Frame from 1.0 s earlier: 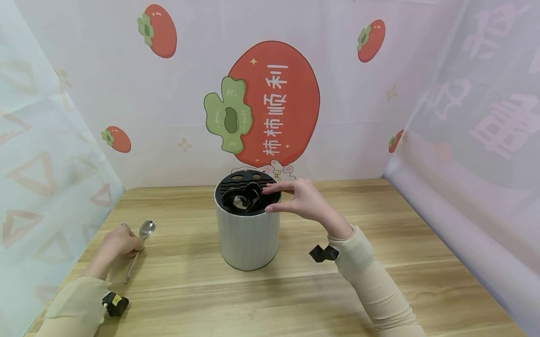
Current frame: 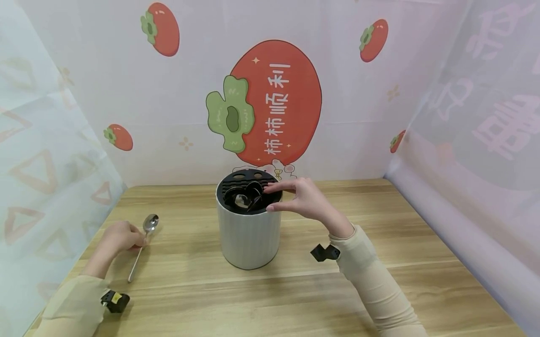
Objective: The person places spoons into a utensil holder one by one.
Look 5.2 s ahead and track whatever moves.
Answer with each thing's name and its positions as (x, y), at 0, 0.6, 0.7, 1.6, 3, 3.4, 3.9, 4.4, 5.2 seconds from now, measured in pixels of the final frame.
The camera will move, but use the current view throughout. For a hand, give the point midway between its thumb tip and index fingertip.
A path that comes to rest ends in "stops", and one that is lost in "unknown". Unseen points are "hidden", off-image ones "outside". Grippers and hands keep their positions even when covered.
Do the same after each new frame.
plain silver spoon: (142, 246) (147, 240) (148, 239) (160, 224) (183, 203) (189, 199) (195, 192) (199, 185) (206, 174)
left hand: (140, 246) (146, 238) (148, 236) (160, 222) (181, 201) (187, 197) (193, 190) (199, 184) (206, 171)

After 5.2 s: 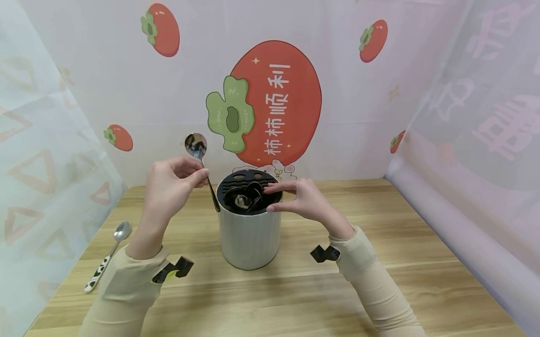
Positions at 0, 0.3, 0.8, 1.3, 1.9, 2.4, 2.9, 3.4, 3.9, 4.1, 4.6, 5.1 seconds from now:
plain silver spoon: (206, 174) (207, 168) (212, 169) (215, 175) (218, 179) (219, 182) (220, 186) (223, 190) (228, 195) hidden hidden hidden
left hand: (206, 171) (206, 166) (211, 166) (213, 170) (215, 173) (216, 176) (219, 180) (222, 186) (218, 187) (209, 185) (195, 188) (182, 194)

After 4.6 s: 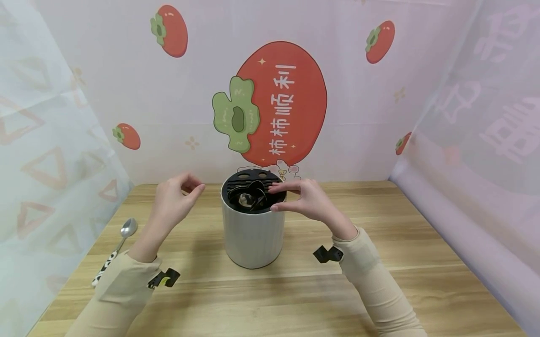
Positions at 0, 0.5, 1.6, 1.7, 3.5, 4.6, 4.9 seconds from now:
left hand: (201, 187) (188, 193) (154, 205) (150, 206) unknown

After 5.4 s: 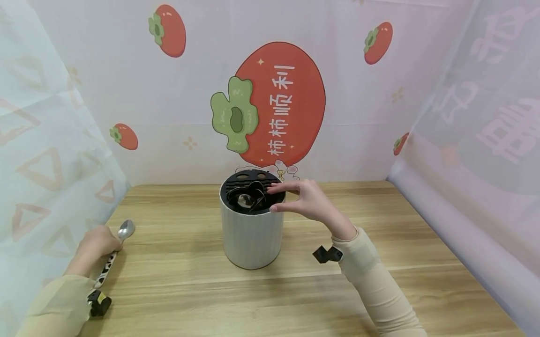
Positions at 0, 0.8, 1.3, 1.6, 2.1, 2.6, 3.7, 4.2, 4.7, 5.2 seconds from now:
spoon with cow-print handle: (115, 253) (117, 253) (121, 252) (124, 249) (128, 244) (134, 238) (150, 226) (158, 221) (166, 215) (175, 208)
left hand: (111, 250) (113, 248) (114, 249) (117, 248) (122, 243) (129, 238) (149, 222) (157, 215) (165, 208) (173, 202)

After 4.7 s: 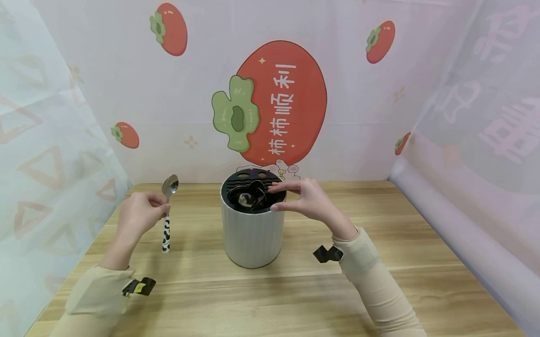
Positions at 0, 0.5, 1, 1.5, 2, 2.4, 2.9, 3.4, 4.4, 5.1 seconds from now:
spoon with cow-print handle: (167, 213) (176, 207) (184, 199) (190, 193) (197, 189) (202, 185) (208, 181) (210, 172) (213, 159) (220, 163)
left hand: (165, 207) (174, 201) (181, 194) (187, 188) (196, 183) (201, 179) (205, 174) (207, 165) (209, 152) (217, 154)

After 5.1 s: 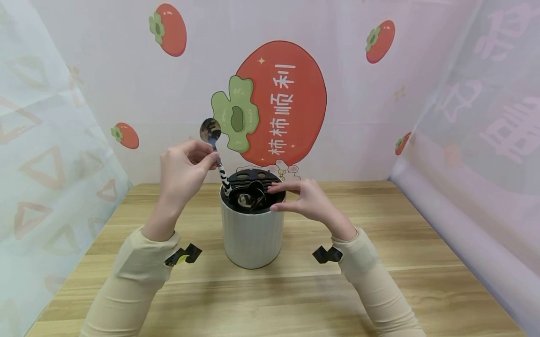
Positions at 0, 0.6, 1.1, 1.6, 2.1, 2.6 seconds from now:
spoon with cow-print handle: (219, 164) (225, 172) (227, 180) (227, 184) (228, 188) (230, 192)
left hand: (216, 154) (221, 162) (223, 170) (223, 174) (224, 179) (226, 184)

